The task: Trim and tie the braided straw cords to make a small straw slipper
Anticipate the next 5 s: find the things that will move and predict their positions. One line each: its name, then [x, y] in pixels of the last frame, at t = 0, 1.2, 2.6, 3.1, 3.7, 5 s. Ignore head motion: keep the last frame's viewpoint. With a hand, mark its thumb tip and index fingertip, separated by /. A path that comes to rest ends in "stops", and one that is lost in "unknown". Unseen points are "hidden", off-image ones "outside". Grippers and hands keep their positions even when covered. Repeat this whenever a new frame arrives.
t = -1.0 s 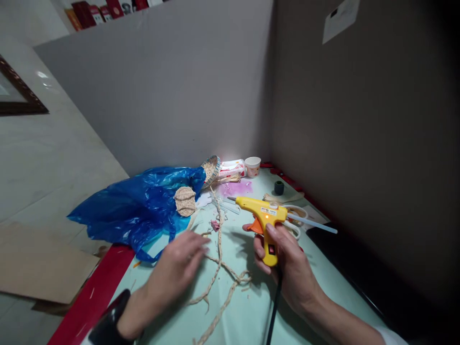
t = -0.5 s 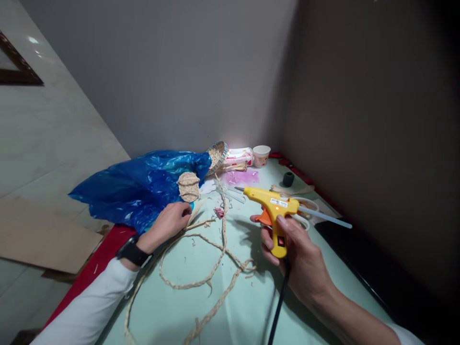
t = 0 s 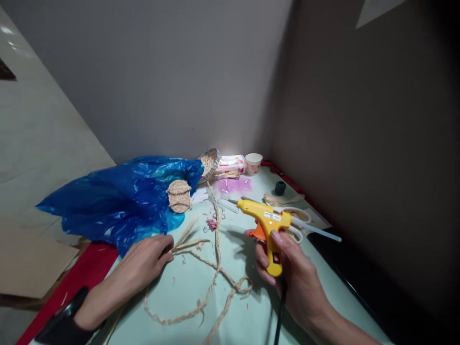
yellow hot glue gun: [269, 222] [277, 221] [268, 260] [248, 291] [250, 312] [292, 307]
braided straw cord: [218, 267] [217, 256] [236, 264] [236, 264] [236, 264] [207, 254]
left hand: [174, 249]/[170, 256] [214, 266]/[204, 264] [213, 275]/[214, 262] [264, 316]/[257, 290] [260, 328]/[252, 302] [202, 260]/[200, 257]
right hand: [272, 227]/[266, 244] [280, 224]/[277, 237] [306, 344]/[258, 283] outside/[243, 326] outside [336, 310]/[319, 298]

